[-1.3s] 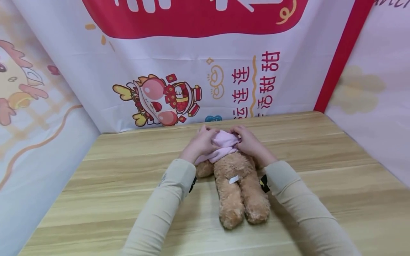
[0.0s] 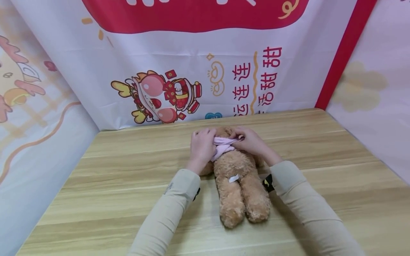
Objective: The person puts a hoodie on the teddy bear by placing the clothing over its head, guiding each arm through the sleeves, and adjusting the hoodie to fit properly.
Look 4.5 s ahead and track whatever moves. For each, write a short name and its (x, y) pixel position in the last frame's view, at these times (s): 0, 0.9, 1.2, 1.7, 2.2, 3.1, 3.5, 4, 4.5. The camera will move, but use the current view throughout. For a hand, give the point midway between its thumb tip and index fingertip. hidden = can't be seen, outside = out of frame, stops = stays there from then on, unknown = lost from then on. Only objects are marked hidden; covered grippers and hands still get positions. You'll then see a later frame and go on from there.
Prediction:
brown teddy bear: (237, 175) (245, 181) (238, 179) (229, 178) (228, 177) (231, 175) (231, 170) (231, 170) (228, 167)
small pink hoodie: (223, 146) (237, 147) (231, 145) (225, 145) (226, 146) (226, 144) (230, 143) (232, 140) (225, 136)
left hand: (212, 139) (225, 137) (220, 135) (213, 134) (214, 135) (215, 137) (215, 138) (218, 139) (224, 147)
right hand: (228, 141) (232, 130) (228, 128) (222, 126) (219, 129) (222, 128) (227, 126) (238, 137) (239, 142)

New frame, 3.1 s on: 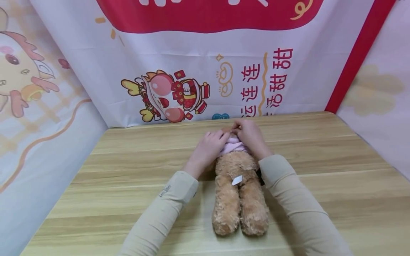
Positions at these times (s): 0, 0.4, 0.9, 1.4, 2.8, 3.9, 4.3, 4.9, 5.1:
brown teddy bear: (238, 176) (238, 172) (238, 171) (234, 169) (221, 159) (223, 160) (232, 161) (235, 162) (236, 166)
small pink hoodie: (233, 145) (238, 144) (239, 141) (232, 137) (224, 134) (229, 140) (235, 142) (238, 146) (241, 150)
left hand: (223, 138) (222, 139) (226, 140) (231, 149) (210, 147) (219, 147) (232, 154) (223, 151) (225, 153)
right hand: (230, 129) (235, 127) (246, 138) (246, 144) (236, 151) (245, 155) (240, 140) (235, 122) (238, 125)

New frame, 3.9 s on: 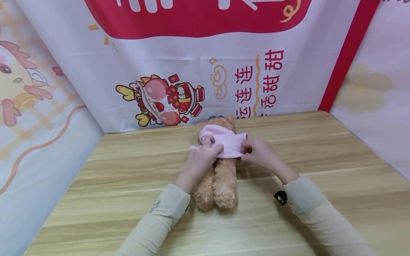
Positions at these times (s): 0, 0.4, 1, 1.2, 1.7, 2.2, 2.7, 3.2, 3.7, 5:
brown teddy bear: (218, 161) (228, 163) (231, 164) (232, 167) (233, 164) (227, 163) (223, 163) (223, 164) (223, 163) (219, 162)
small pink hoodie: (224, 142) (230, 144) (234, 147) (236, 151) (237, 148) (232, 149) (226, 147) (224, 147) (225, 148) (222, 147)
left hand: (214, 149) (227, 155) (219, 153) (220, 155) (215, 160) (209, 163) (208, 162) (204, 138) (209, 138) (215, 139)
right hand: (240, 157) (235, 141) (230, 124) (232, 126) (245, 123) (241, 124) (230, 147) (229, 135) (230, 134) (241, 134)

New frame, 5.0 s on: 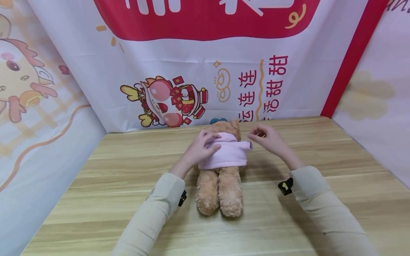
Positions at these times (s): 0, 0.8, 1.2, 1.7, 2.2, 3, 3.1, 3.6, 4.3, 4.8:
brown teddy bear: (221, 165) (220, 165) (221, 166) (222, 166) (219, 164) (218, 163) (217, 163) stops
small pink hoodie: (224, 150) (224, 150) (225, 152) (225, 151) (220, 148) (219, 147) stops
left hand: (218, 141) (227, 153) (233, 156) (232, 161) (227, 157) (227, 157) (227, 156) (224, 156) (227, 156) (228, 153)
right hand: (244, 137) (243, 150) (246, 159) (248, 152) (242, 157) (240, 148) (238, 148) (236, 149) (243, 154) (241, 154)

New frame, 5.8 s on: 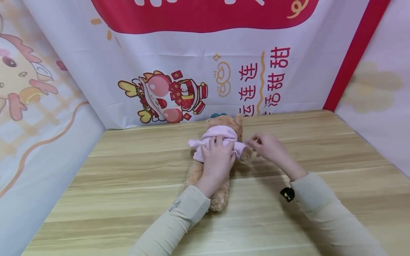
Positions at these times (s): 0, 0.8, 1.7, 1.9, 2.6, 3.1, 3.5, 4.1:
brown teddy bear: (215, 160) (218, 159) (232, 159) (232, 159) (234, 160) (237, 160) stops
small pink hoodie: (218, 144) (220, 143) (230, 145) (230, 145) (233, 145) (235, 144) stops
left hand: (232, 149) (235, 151) (198, 138) (201, 139) (206, 147) (207, 151) (213, 156) (211, 147)
right hand: (244, 144) (247, 144) (231, 136) (233, 137) (236, 138) (220, 153) (225, 159) (224, 164)

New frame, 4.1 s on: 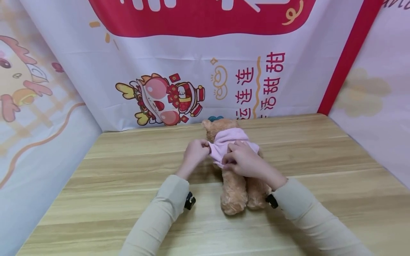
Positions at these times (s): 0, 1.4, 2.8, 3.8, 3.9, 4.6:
left hand: (207, 149) (206, 158) (198, 151) (199, 151) (197, 149) (195, 149)
right hand: (221, 166) (219, 163) (214, 162) (213, 161) (213, 162) (211, 164)

